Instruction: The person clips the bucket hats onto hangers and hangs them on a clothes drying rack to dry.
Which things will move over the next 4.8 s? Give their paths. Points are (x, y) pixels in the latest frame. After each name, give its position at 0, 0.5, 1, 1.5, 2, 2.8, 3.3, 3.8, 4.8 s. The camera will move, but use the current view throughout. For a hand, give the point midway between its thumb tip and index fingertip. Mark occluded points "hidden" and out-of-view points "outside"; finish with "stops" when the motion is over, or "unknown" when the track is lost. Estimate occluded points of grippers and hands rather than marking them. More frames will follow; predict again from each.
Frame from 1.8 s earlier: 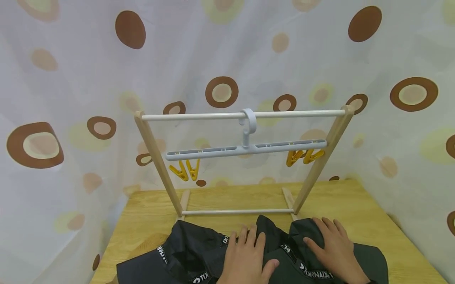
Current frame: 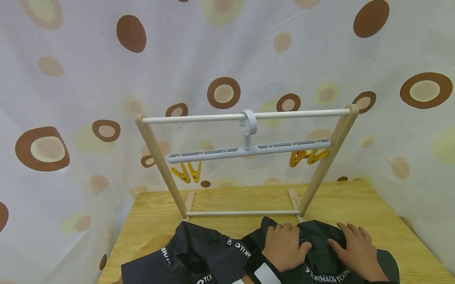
dark green bucket hat: (323, 256) (323, 256) (320, 257) (322, 259) (323, 259) (326, 258) (311, 261) (303, 264) (281, 261)
left hand: (307, 233) (303, 233) (303, 230) (307, 225) (309, 223) (308, 215) (290, 210) (293, 216) (279, 220)
right hand: (334, 227) (333, 227) (332, 225) (333, 223) (335, 226) (347, 219) (337, 225) (326, 229) (319, 188)

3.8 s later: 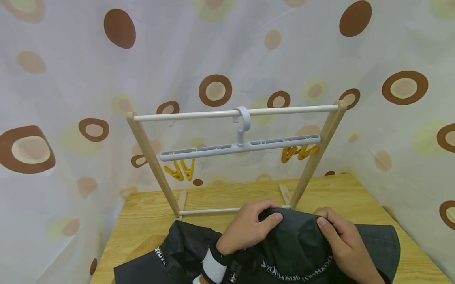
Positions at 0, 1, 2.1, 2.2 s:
dark green bucket hat: (299, 254) (279, 252) (269, 246) (266, 245)
left hand: (286, 210) (274, 214) (265, 211) (264, 204)
right hand: (318, 220) (310, 182) (303, 157) (302, 158)

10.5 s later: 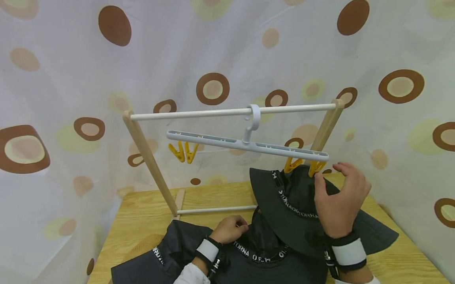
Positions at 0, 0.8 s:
black bucket hat: (263, 252) (255, 259)
right hand: (327, 168) (254, 231)

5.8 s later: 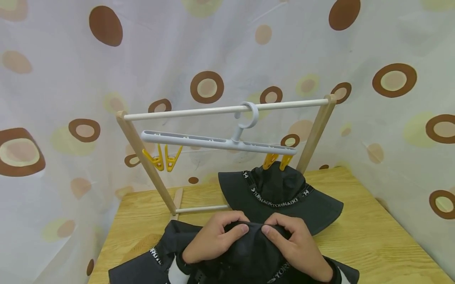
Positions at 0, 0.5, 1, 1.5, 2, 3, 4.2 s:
black bucket hat: (255, 259) (252, 254) (245, 252) (236, 250) (231, 239) (246, 219) (261, 215)
left hand: (255, 226) (243, 223) (234, 228) (224, 226) (222, 205) (238, 186) (258, 178)
right hand: (267, 226) (268, 208) (278, 174) (274, 164) (273, 164) (276, 168) (273, 170)

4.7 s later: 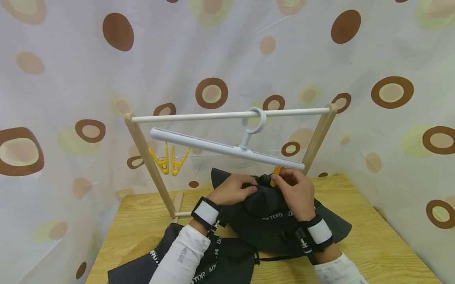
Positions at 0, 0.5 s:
left hand: (262, 187) (271, 184)

